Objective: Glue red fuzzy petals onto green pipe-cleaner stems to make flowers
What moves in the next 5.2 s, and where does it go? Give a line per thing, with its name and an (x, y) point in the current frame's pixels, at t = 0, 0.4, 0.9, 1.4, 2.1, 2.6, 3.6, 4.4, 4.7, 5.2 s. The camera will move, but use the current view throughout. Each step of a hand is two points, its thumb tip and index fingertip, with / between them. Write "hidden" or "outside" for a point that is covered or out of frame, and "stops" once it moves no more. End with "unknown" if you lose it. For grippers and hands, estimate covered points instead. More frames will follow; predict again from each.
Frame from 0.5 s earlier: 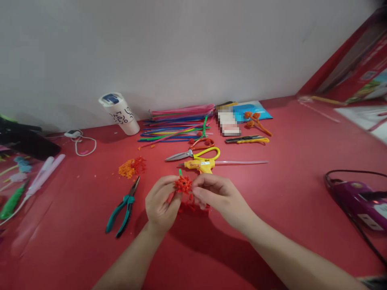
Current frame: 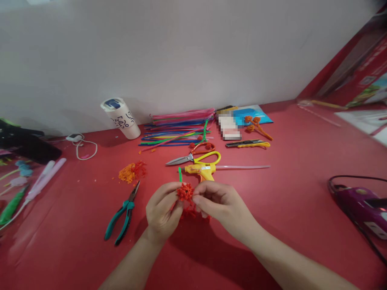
red fuzzy flower with green stem: (185, 193) (183, 193) (185, 193) (184, 193) (184, 193) (181, 191) (170, 175) (167, 174) stops
yellow hot glue gun: (204, 171) (204, 171) (204, 171) (204, 171) (204, 171) (203, 170) (220, 160) (205, 197) stops
left hand: (178, 196)/(187, 197) (176, 196)/(184, 194) (177, 196)/(186, 197) (177, 197)/(186, 196) (178, 197)/(186, 198) (176, 196)/(182, 192) (174, 181)/(169, 185) (168, 178)/(167, 183) stops
right hand: (193, 200)/(196, 203) (192, 199)/(197, 204) (192, 201)/(195, 203) (192, 198)/(195, 203) (192, 198)/(196, 203) (203, 174)/(207, 184) (217, 171)/(214, 173) (194, 199)/(204, 206) (193, 198)/(206, 206) (192, 198)/(207, 207)

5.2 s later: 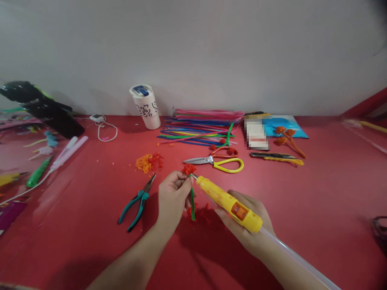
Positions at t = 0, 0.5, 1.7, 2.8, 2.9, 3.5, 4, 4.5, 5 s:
red fuzzy flower with green stem: (189, 172) (189, 171) (189, 168) (207, 187) (206, 187) (208, 188) (210, 188) (202, 182) (205, 183)
yellow hot glue gun: (230, 205) (228, 204) (226, 176) stops
left hand: (191, 178)/(187, 183) (191, 177)/(187, 182) (194, 175)/(196, 173) (207, 195)/(206, 201) (206, 194)/(205, 201) (207, 194)/(205, 203) (209, 199)/(208, 205) (205, 188)/(204, 193) (205, 190)/(206, 194)
right hand: (216, 205)/(232, 218) (216, 205)/(234, 217) (206, 204)/(206, 205) (225, 194)/(219, 195) (224, 195)/(220, 195) (218, 192)/(215, 193) (219, 194)/(218, 196) (241, 198)/(231, 178) (225, 198)/(222, 178)

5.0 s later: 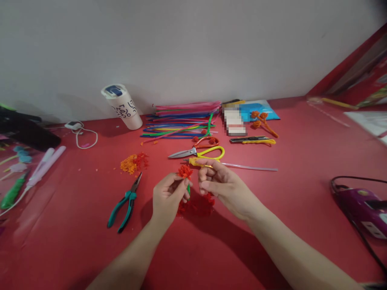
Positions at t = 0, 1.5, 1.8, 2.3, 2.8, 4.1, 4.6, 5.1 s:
red fuzzy flower with green stem: (186, 174) (188, 184) (189, 185) (187, 184) (189, 186) (190, 186) (190, 187) (187, 185)
left hand: (187, 180)/(188, 183) (185, 189)/(190, 189) (183, 188)/(190, 189) (184, 188)/(189, 188) (183, 189)/(189, 189) (183, 189)/(190, 189) (185, 190)/(190, 190) (183, 187)/(189, 190)
right hand: (202, 184)/(199, 166) (197, 189)/(199, 193) (197, 188)/(199, 193) (195, 192)/(197, 192) (198, 189)/(201, 194) (201, 184)/(204, 193) stops

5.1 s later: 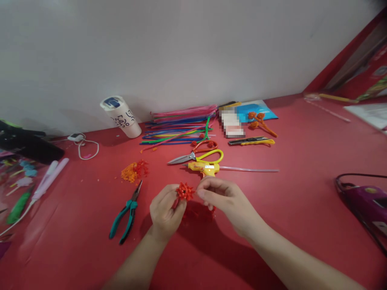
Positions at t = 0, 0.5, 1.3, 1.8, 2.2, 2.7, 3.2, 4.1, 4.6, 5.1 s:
red fuzzy flower with green stem: (185, 192) (187, 193) (188, 193) (182, 187) (172, 173) (170, 173) stops
yellow hot glue gun: (207, 168) (207, 168) (207, 168) (208, 169) (207, 166) (221, 156) (207, 189) (203, 191) stops
left hand: (181, 195)/(188, 197) (182, 196)/(188, 197) (183, 196)/(189, 199) (180, 192)/(186, 195) (175, 178)/(180, 178) (174, 177)/(170, 184) (173, 177)/(170, 183) (174, 178)/(172, 184) (174, 178)/(171, 183) (172, 177)/(170, 181)
right hand: (197, 193)/(201, 199) (195, 197)/(198, 202) (195, 196)/(198, 201) (209, 176)/(219, 182) (210, 172)/(217, 176) (212, 171)/(209, 172) (199, 195)/(208, 200) (196, 194)/(207, 203) (196, 194)/(209, 203) (196, 194)/(211, 202)

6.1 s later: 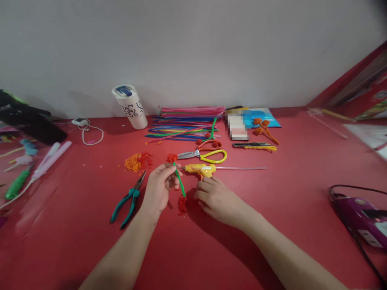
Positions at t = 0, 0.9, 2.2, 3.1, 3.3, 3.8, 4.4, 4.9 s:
red fuzzy flower with green stem: (174, 162) (193, 175) (197, 178) (198, 179) (199, 178) (195, 185) (195, 189) (194, 188)
left hand: (177, 168)/(179, 167) (197, 180)/(196, 184) (198, 184)/(194, 189) (199, 189)/(196, 192) (199, 189)/(198, 192) (189, 189)/(195, 190) (189, 192)/(197, 193) (188, 191)/(197, 189)
right hand: (199, 197)/(200, 201) (212, 176)/(209, 180) (207, 181)/(207, 185) (208, 183)/(204, 185) (211, 185)/(204, 186) (200, 195)/(200, 195) (201, 193)/(204, 199) (202, 194)/(204, 200)

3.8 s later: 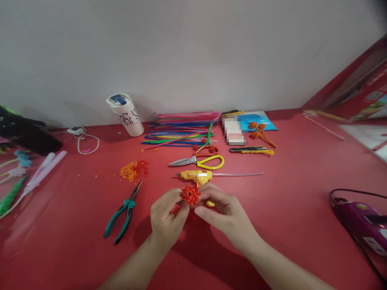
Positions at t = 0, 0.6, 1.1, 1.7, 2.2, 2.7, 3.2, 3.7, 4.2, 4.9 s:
red fuzzy flower with green stem: (190, 196) (190, 200) (190, 199) (190, 196) (191, 197) (190, 195) (185, 184) (175, 177) (173, 174) (174, 174)
yellow hot glue gun: (200, 176) (200, 176) (200, 176) (200, 176) (200, 176) (200, 176) (200, 177) (214, 163) (223, 183) (211, 193)
left hand: (185, 200)/(191, 201) (185, 204)/(193, 205) (184, 202)/(193, 200) (184, 199)/(192, 200) (184, 200)/(191, 201) (184, 199)/(191, 200) (186, 189)/(192, 193) (178, 183)/(173, 189) (175, 181)/(171, 185) (177, 180)/(172, 184)
right hand: (195, 207)/(195, 208) (196, 206)/(200, 212) (197, 207)/(200, 213) (198, 203)/(200, 210) (198, 204)/(201, 210) (197, 203)/(200, 210) (204, 184)/(214, 188) (217, 173)/(218, 173) (210, 193)/(209, 188) (200, 197)/(215, 207)

